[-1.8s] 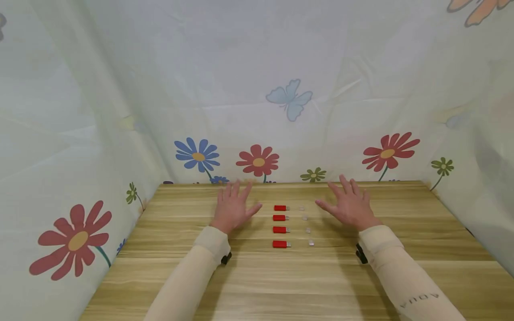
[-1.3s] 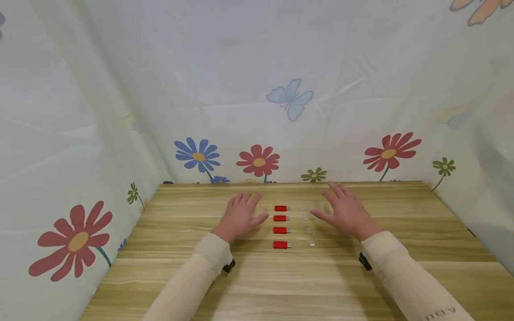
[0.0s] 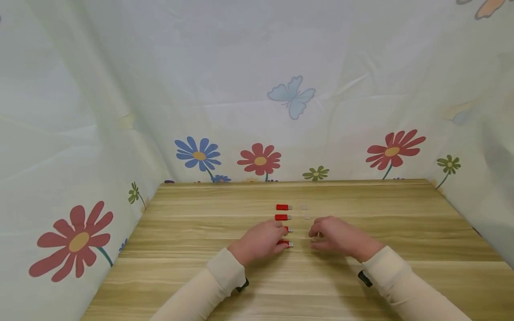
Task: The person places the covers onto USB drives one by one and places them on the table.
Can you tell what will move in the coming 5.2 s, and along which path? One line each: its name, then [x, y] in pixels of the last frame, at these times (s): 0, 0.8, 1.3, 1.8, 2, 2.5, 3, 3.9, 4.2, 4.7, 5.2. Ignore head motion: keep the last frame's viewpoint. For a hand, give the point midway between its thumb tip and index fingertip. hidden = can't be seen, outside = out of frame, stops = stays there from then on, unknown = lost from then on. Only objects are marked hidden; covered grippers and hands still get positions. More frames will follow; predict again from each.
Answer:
red USB drive: [286, 244] [286, 244] [286, 244] [286, 244] [286, 244] [286, 243] [285, 243] [284, 242] [283, 240] [282, 235] [283, 234]
clear USB cap: [313, 243] [313, 242] hidden hidden hidden hidden hidden hidden hidden [312, 233] [311, 231]

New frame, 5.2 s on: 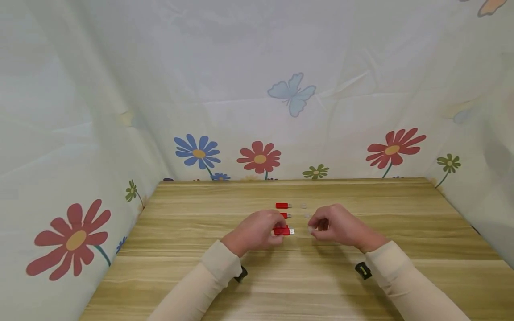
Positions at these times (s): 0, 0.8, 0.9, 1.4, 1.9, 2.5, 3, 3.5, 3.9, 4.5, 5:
clear USB cap: [311, 229] [307, 229] [306, 229] [304, 229] [303, 228] [301, 229] [300, 229] [299, 229] [297, 229] [295, 230] [291, 235]
right hand: [312, 229] [307, 229] [306, 229] [304, 230] [302, 230] [301, 230] [299, 231] [298, 230] [297, 231] [295, 231] [292, 236]

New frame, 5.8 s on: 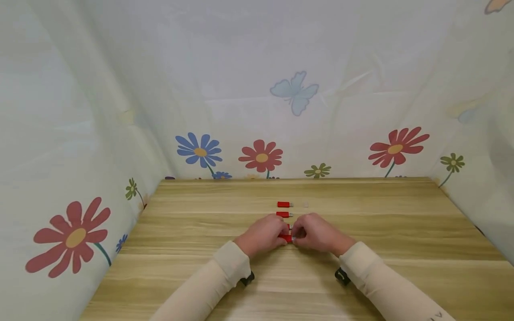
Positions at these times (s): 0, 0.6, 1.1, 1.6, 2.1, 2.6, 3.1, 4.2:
left hand: [290, 240] [289, 240] [289, 240] [288, 240] [287, 225] stops
right hand: [297, 237] [296, 238] [295, 238] [296, 236] [306, 222] [312, 217] [314, 224] [313, 226]

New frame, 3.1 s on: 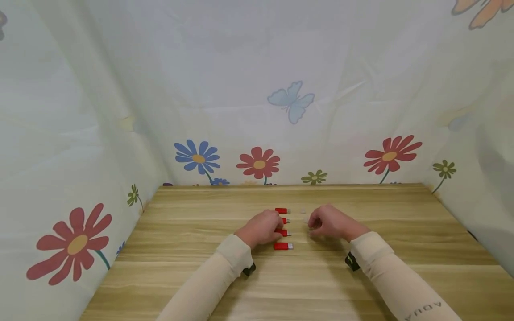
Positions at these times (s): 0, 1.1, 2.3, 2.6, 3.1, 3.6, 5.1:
clear USB cap: [310, 233] [309, 232] [305, 223] [305, 222] [304, 223] [302, 221] [300, 224]
right hand: [311, 229] [311, 231] [306, 224] [306, 223] [305, 223] [303, 220] [303, 225]

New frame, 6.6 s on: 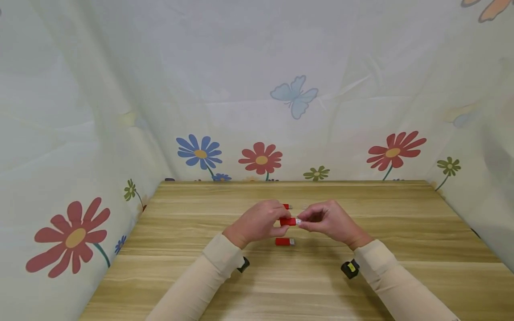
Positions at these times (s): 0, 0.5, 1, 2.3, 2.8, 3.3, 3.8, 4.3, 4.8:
red USB drive: [289, 221] [287, 221] [287, 220] [286, 229] stops
clear USB cap: [299, 221] [296, 221] [296, 220] [291, 230] stops
left hand: [292, 222] [291, 222] [291, 222] [289, 230] [289, 231] [289, 232] [287, 233] [289, 220] [288, 216]
right hand: [300, 222] [298, 221] [296, 222] [294, 229] [294, 230] [294, 230] [294, 229] [301, 214] [307, 212]

